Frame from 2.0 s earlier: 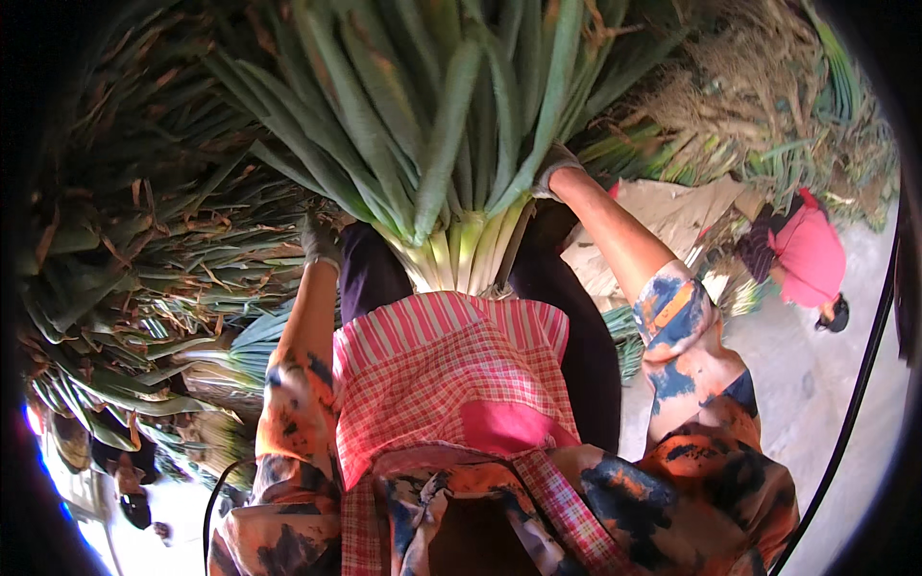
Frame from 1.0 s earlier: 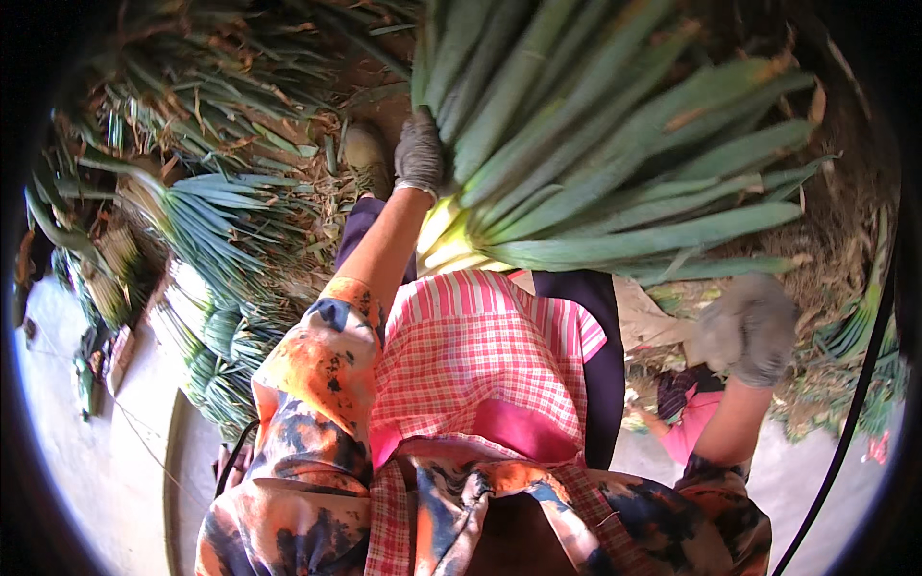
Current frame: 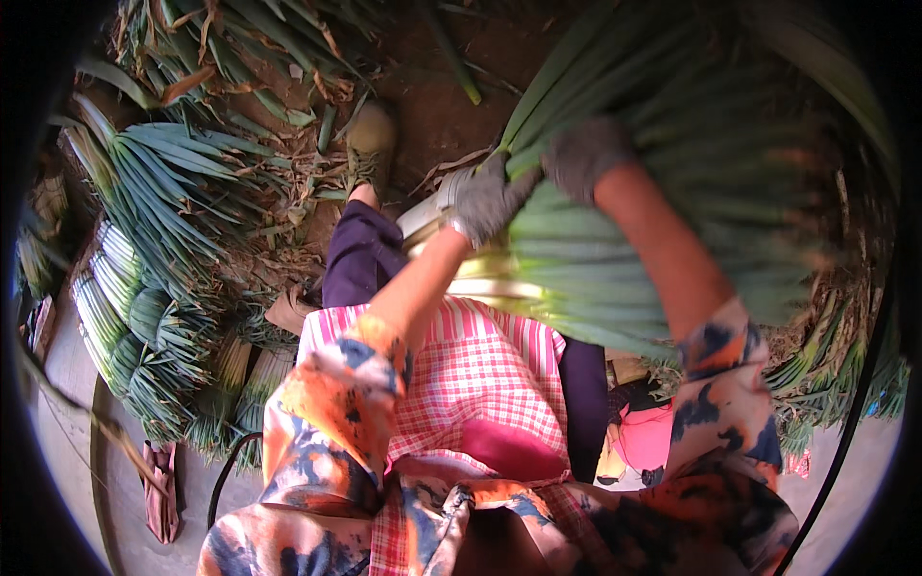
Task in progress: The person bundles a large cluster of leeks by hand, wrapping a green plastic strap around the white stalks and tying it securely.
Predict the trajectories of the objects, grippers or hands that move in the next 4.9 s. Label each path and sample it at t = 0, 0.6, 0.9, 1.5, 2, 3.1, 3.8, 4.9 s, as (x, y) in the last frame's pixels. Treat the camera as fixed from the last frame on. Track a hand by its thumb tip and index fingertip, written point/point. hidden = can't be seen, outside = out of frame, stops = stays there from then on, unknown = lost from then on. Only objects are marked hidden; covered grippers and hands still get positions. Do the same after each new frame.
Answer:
large bundle of leeks: (598, 223) (598, 227) (592, 229) (595, 227) (599, 230) (610, 223) (597, 226) (579, 227)
left hand: (545, 186)/(512, 157) (552, 205)/(528, 177) (543, 188)/(518, 166) (480, 75)/(471, 74) (555, 109)/(542, 87) (568, 117)/(562, 103) (474, 72)/(472, 66) (519, 177)/(532, 175)
right hand: (552, 170)/(568, 160) (450, 137)/(456, 132) (554, 102)/(560, 92) (560, 101)/(578, 96) (552, 79)/(549, 64) (604, 67)/(602, 58) (562, 95)/(570, 89) (572, 75)/(571, 65)

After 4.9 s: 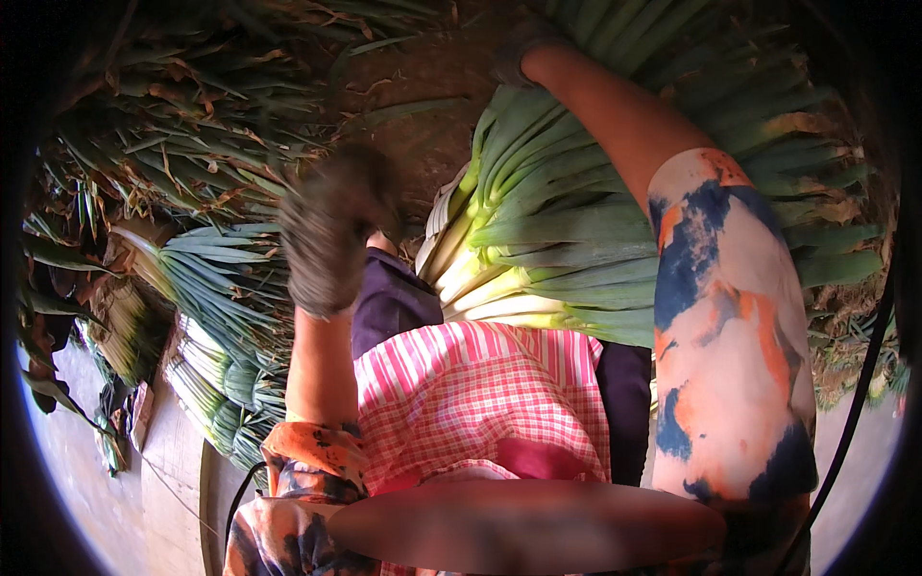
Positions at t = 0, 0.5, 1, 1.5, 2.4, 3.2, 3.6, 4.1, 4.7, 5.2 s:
large bundle of leeks: (576, 202) (606, 196) (628, 187) (628, 201) (575, 205) (618, 195) (606, 181) (589, 176) (605, 190) (584, 196)
thin green strap: hidden (602, 216) (567, 154) (546, 165) (518, 179) (582, 239) (565, 187) (561, 186) (613, 256) (595, 252)
left hand: (373, 196)/(390, 185) (611, 268)/(604, 250) (572, 215)/(558, 223) (505, 189)/(514, 192) (491, 195)/(507, 186) (613, 255)/(605, 244) (590, 260)/(600, 231) (586, 270)/(599, 245) (600, 252)/(606, 238) (545, 211)/(565, 192)
right hand: (479, 47)/(479, 38) (432, 61)/(421, 44) (599, 209)/(597, 193) (613, 287)/(633, 257) (621, 261)/(626, 258) (582, 226)/(580, 219) (587, 275)/(590, 256) (587, 316)/(604, 281) (620, 273)/(607, 281) (640, 314)/(643, 298)

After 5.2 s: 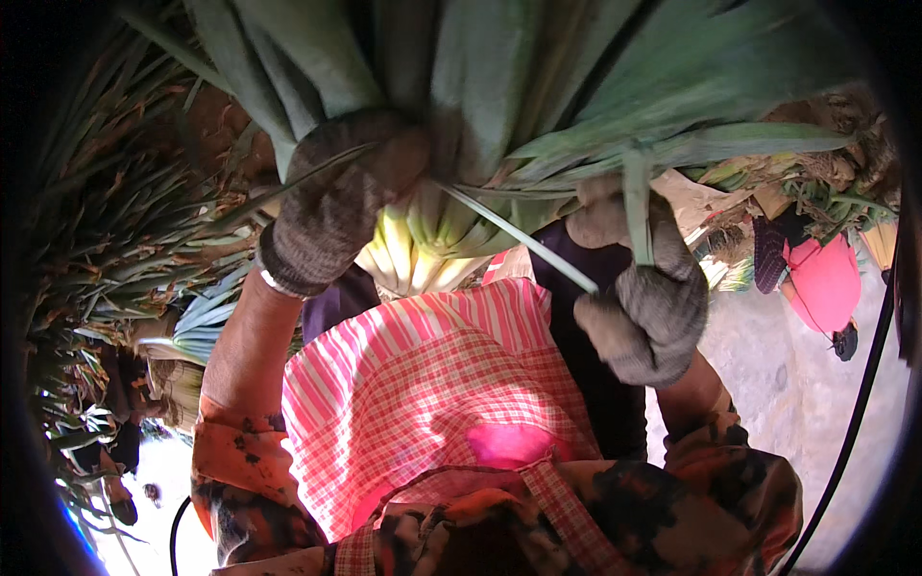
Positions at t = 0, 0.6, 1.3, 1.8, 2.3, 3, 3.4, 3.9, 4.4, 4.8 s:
large bundle of leeks: (454, 115) (469, 119) (492, 106) (501, 96) (486, 87) (489, 83) (486, 79) (478, 66) (477, 55) (478, 43)
thin green strap: (483, 209) (486, 177) (524, 148) (537, 152) (521, 128) (523, 118) (504, 133) (512, 145) (487, 140) (485, 137)
left hand: (396, 170)/(417, 126) (389, 149)/(392, 120) (421, 132)/(444, 89) (424, 139)/(437, 104) (417, 123)/(431, 89) (421, 112)/(435, 77) (415, 120)/(429, 87) (421, 118)/(434, 86) stops
right hand: (596, 298)/(597, 267) (629, 179)/(593, 209) (496, 248)/(547, 192) (620, 162)/(624, 146) (567, 30)/(574, 36) (465, 174)/(516, 126) (544, 112)/(569, 89) (610, 153)/(619, 150) (527, 176)/(527, 158) (532, 153)/(517, 122)

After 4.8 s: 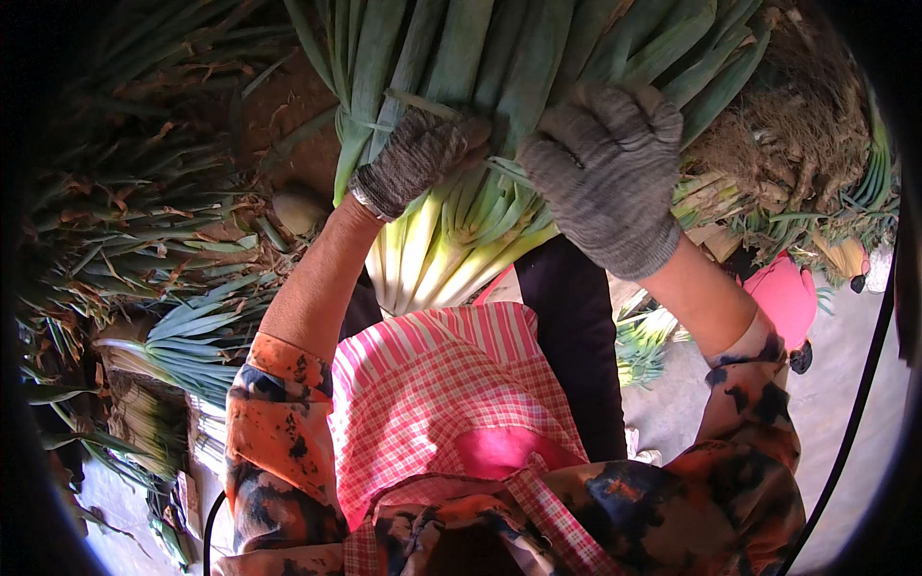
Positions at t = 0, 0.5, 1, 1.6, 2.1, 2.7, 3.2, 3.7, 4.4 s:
large bundle of leeks: (497, 101) (482, 138) (497, 147) (478, 144) (513, 138) (579, 125) (473, 148) (440, 81) (506, 81)
thin green strap: (504, 168) (509, 195) (476, 191) (469, 189) (521, 202) (565, 191) (461, 314) (501, 240) (544, 161)
left hand: (446, 151)/(466, 128) (416, 173)/(438, 146) (327, 139)/(321, 114) (525, 246)/(547, 216) (459, 186)/(453, 199) (507, 128)/(462, 176) (436, 338)/(431, 350) (461, 221)/(456, 231) (585, 198)/(572, 204)
right hand: (548, 174)/(541, 153) (625, 220)/(607, 246) (612, 159)/(611, 190) (599, 159)/(595, 191) (622, 194)/(611, 232) (625, 195)/(597, 233) (547, 354)/(552, 393) (613, 212)/(598, 252) (560, 120)/(571, 104)

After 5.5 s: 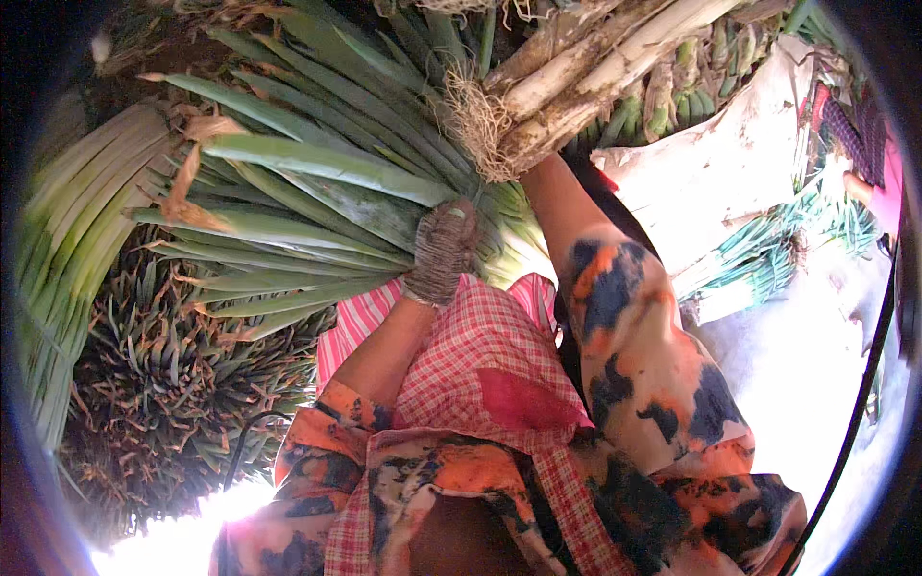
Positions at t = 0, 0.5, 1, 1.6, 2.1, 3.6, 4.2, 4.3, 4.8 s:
large bundle of leeks: (396, 202) (384, 204) (365, 156) (381, 179) (379, 203) (374, 255) (374, 259) (373, 266) (379, 237)
thin green strap: (475, 199) (451, 221) (443, 197) (443, 221) (434, 239) (382, 314) (409, 289) (395, 300) (405, 265)
left hand: (476, 233)/(483, 220) (422, 244)/(432, 281) (417, 213)/(428, 247) (397, 249)/(414, 280) (395, 283)/(412, 310) (354, 351)/(322, 341) (425, 332)/(422, 322) (416, 329)/(416, 313) (368, 264)/(379, 265)
right hand: (573, 218)/(570, 184) (591, 205)/(581, 180) (638, 233)/(617, 217) (655, 220)/(627, 213) (558, 126)/(532, 129) (426, 231)/(433, 248) (440, 219)/(433, 230) (433, 230)/(427, 239) (423, 221)/(423, 216)

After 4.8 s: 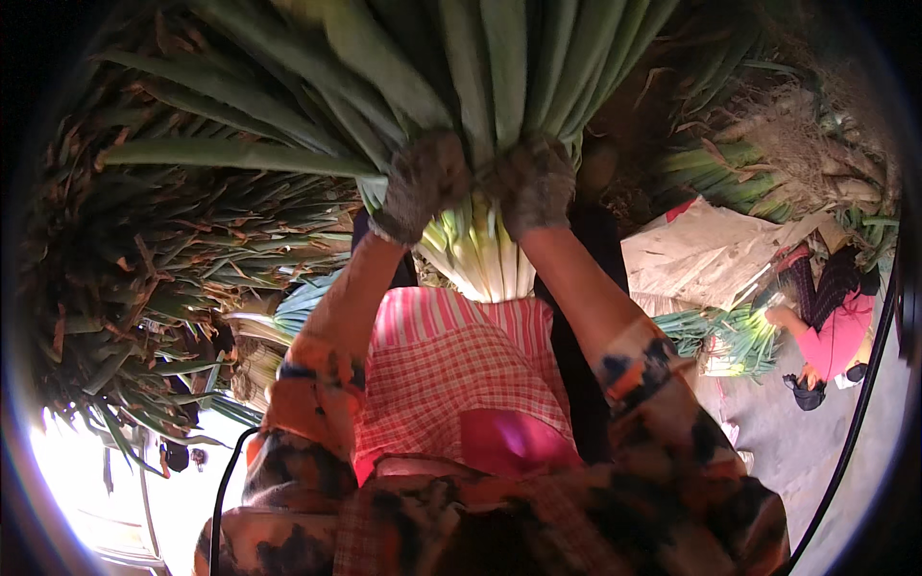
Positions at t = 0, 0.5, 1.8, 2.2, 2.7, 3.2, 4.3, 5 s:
large bundle of leeks: (468, 122) (471, 126) (464, 149) (486, 151) (450, 150) (455, 147) (434, 143) (457, 151)
thin green strap: (480, 176) (474, 182) (469, 208) (476, 204) (473, 208) (486, 206) (470, 212) (513, 237)
left hand: (444, 145)/(444, 156) (436, 142)/(431, 174) (425, 209)/(430, 188) (437, 195)/(442, 183) (413, 173)/(419, 200) (442, 190)/(448, 182) (442, 203)/(441, 167) (469, 239)/(461, 252)
right hand: (529, 140)/(531, 135) (501, 179)/(494, 174) (540, 260)/(521, 241) (618, 137)/(629, 132) (531, 258)/(541, 205) (523, 341)/(497, 325) (459, 222)/(461, 195) (570, 224)/(584, 260)

